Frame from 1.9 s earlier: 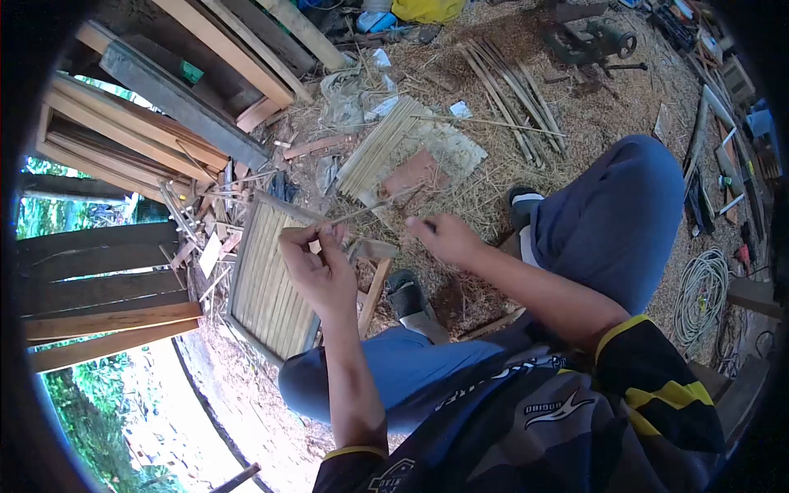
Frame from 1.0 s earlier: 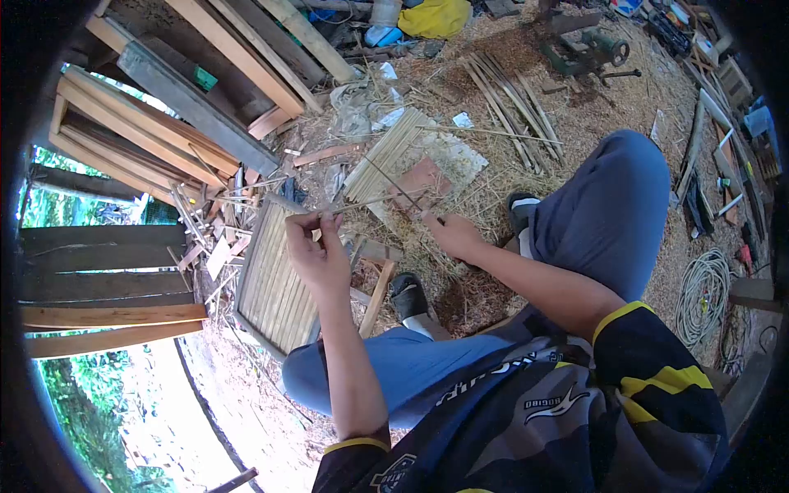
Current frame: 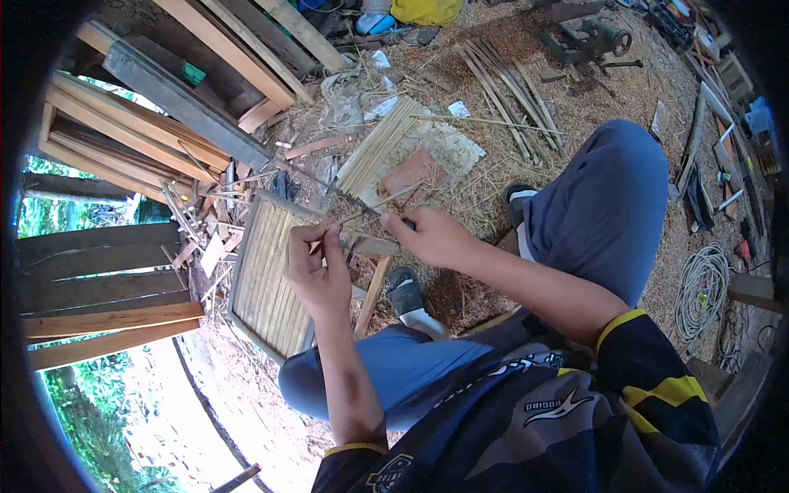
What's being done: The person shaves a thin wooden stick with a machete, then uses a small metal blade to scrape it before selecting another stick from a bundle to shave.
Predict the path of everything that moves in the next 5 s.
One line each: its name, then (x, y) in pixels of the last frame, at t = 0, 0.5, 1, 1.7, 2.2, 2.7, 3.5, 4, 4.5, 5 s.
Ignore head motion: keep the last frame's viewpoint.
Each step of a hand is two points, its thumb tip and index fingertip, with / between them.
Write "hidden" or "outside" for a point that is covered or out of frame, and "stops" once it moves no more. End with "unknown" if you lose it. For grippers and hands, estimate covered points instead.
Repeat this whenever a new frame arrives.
long machete with dark handle: (349, 197) (326, 209) (347, 200) (390, 190) (373, 189) (396, 187) (323, 209) (340, 205) (392, 190) (417, 192)
left hand: (331, 228)/(326, 231) (341, 236)/(337, 236) (331, 232)/(329, 230) (318, 232)/(316, 232) (338, 233)/(335, 231) (345, 234)/(343, 229) (330, 236)/(328, 230) (332, 232)/(331, 224) stops
right hand: (385, 221)/(404, 236) (381, 235)/(405, 248) (392, 227)/(413, 240) (416, 216)/(438, 232) (408, 213)/(424, 229) (420, 210)/(435, 228) (378, 238)/(397, 245) (395, 229)/(410, 237) (418, 214)/(438, 231) (430, 213)/(448, 233)

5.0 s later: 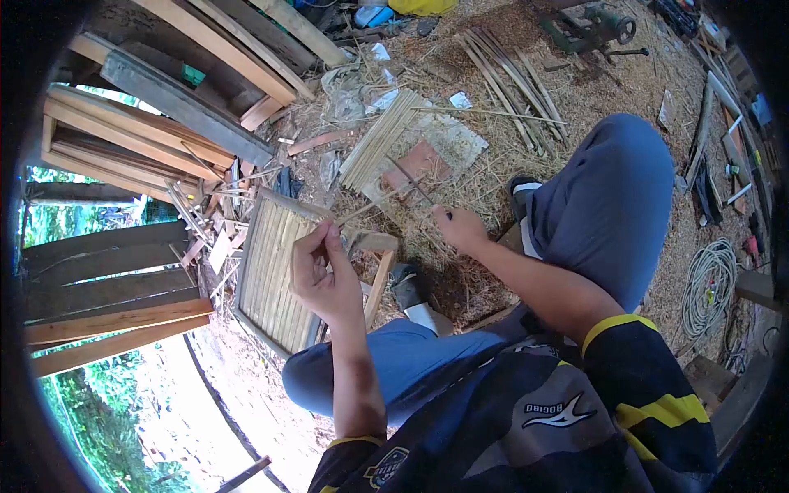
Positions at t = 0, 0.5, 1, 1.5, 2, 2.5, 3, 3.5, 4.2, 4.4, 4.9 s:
long machete with dark handle: (417, 187) (317, 205) (334, 203) (386, 205) (420, 187) (392, 184) (366, 184) (346, 201) (370, 189) (362, 203) (368, 186)
thin wooden stick: (367, 207) (371, 210) (385, 201) (386, 199) (384, 199) (383, 203) (378, 199) (373, 200) (389, 200) stops
left hand: (330, 231)/(327, 226) (336, 241)/(330, 235) (348, 230)/(341, 227) (347, 229)/(341, 224) (346, 228)/(341, 222) (347, 233)/(344, 226) (340, 228)/(337, 220) (327, 233)/(324, 224) (350, 232)/(347, 223) stops
right hand: (430, 209)/(448, 228) (370, 241)/(381, 249) (386, 236)/(402, 244) (410, 216)/(424, 232) (433, 209)/(449, 223) (418, 209)/(435, 223) (407, 217)/(423, 227) (384, 223)/(397, 230) (406, 214)/(421, 227) (398, 222)/(415, 235) (403, 218)/(415, 231)

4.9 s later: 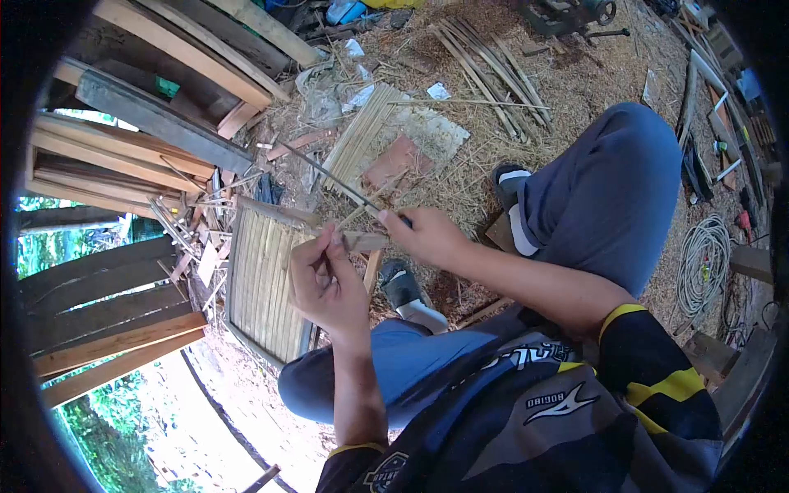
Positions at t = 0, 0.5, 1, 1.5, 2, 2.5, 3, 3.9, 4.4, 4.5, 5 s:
long machete with dark handle: (346, 189) (323, 205) (377, 184) (404, 147) (343, 191) (333, 203) (333, 200) (338, 191) (350, 166) (353, 169) (333, 198)
thin wooden stick: (365, 205) (363, 201) (366, 201) (293, 236) (293, 291) (295, 296) (295, 290) (297, 277) (280, 252) (286, 246) (303, 241)
left hand: (332, 244)/(327, 235) (333, 238)/(325, 232) (337, 236)/(331, 230) (252, 241)/(240, 232) (224, 258)/(221, 254) (224, 257)/(219, 256) (228, 253)/(223, 252) (240, 248)/(231, 235) (241, 236)/(230, 234) (247, 230)/(236, 228) (270, 216)/(258, 215)
right hand: (384, 220)/(398, 232) (375, 234)/(387, 240) (404, 206)/(420, 219) (416, 178)/(430, 204) (378, 267)/(385, 261) (367, 284)/(382, 277) (369, 285)/(381, 274) (370, 270)/(376, 256) (378, 244)/(390, 229) (381, 238)/(395, 228) (366, 257)/(392, 251)

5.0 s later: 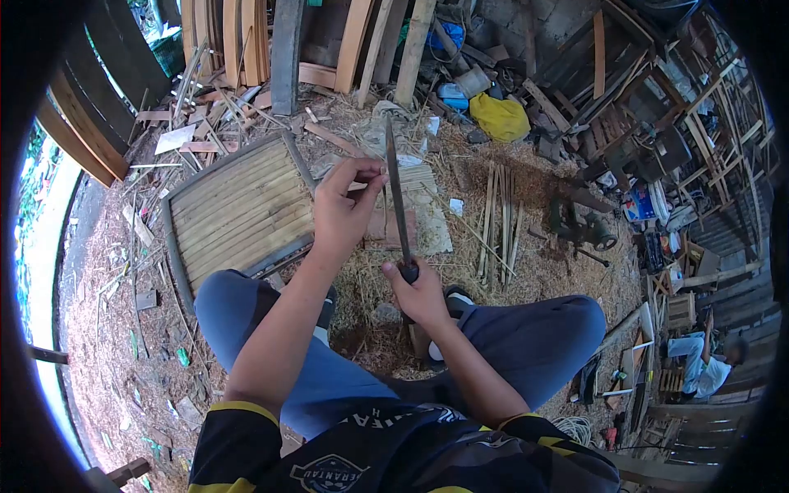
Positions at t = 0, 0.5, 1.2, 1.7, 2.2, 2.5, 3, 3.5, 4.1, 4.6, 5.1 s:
long machete with dark handle: (399, 210) (376, 227) (383, 247) (388, 245) (374, 231) (368, 222) (381, 239) (380, 220) (369, 219) (362, 213) (374, 232)
left hand: (382, 179)/(376, 169) (361, 204)/(357, 197) (356, 193)/(358, 184) (356, 188)/(358, 179) (343, 183)/(343, 177) (341, 182)/(342, 176) (349, 193)/(349, 185) (358, 197)/(360, 188) (351, 198)/(350, 191) (358, 215)/(356, 211) (362, 220)/(360, 218)
right hand: (386, 265)/(397, 277) (389, 264)/(387, 282) (396, 271)/(394, 292) (396, 270)/(397, 296) (389, 263)/(386, 283) (386, 261)/(384, 281) (390, 264)/(388, 283) (388, 256)/(385, 275) (381, 245)/(376, 270) (381, 248)/(378, 270) (387, 256)/(380, 276)

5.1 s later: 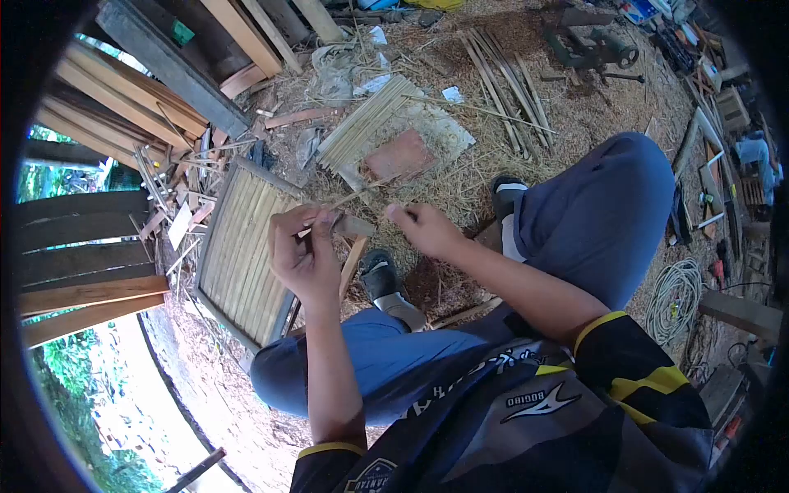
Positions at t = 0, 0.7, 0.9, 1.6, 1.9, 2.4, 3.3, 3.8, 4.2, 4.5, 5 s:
long machete with dark handle: (364, 192) (359, 192) (385, 184) (384, 187) (391, 188) (367, 197) (350, 196) (404, 191) (406, 191) (410, 190) (413, 189)
thin wooden stick: (356, 194) (353, 192) (357, 190) (352, 193) (344, 194) (338, 197) (330, 198) (331, 200) (328, 208) (326, 207) (320, 199)
left hand: (317, 213)/(312, 214) (317, 204)/(312, 210) (318, 202)/(312, 206) (310, 199)/(302, 216) (300, 197)/(296, 214) (297, 201)/(293, 219) (282, 207)/(279, 208) (287, 203)/(283, 203) (284, 209)/(280, 212) (282, 210)/(279, 214) (272, 202)/(269, 209)
right hand: (389, 210)/(401, 227) (394, 211)/(409, 231) (406, 208)/(418, 227) (400, 212)/(414, 229) (405, 212)/(421, 226) (400, 221)/(413, 232) (382, 221)/(404, 235) (417, 211)/(436, 229) (419, 210)/(437, 226) (424, 203)/(438, 225) (430, 206)/(445, 226)

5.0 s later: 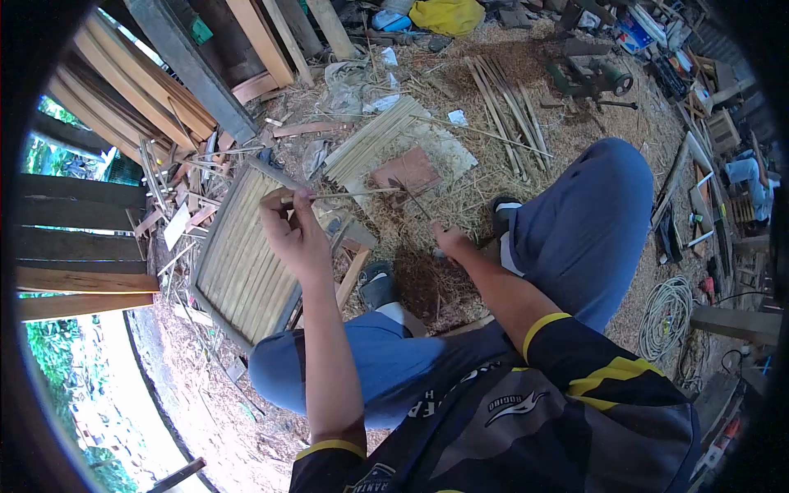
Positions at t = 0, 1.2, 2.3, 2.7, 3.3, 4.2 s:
long machete with dark handle: (418, 205) (403, 205) (382, 200) (402, 216) (397, 215) (414, 204)
thin wooden stick: (345, 194) (370, 198) (365, 200) (369, 204) (348, 202) (359, 196)
left hand: (299, 191)/(294, 198) (284, 185)/(306, 201) (283, 186)/(306, 200) (301, 189)/(321, 206) (249, 206)/(280, 217) (255, 203)/(288, 194)
right hand: (434, 221)/(447, 242) (419, 224)/(429, 242) (400, 223)/(408, 235) (418, 234)/(425, 243) (413, 232)/(420, 241) (428, 223)/(437, 244)

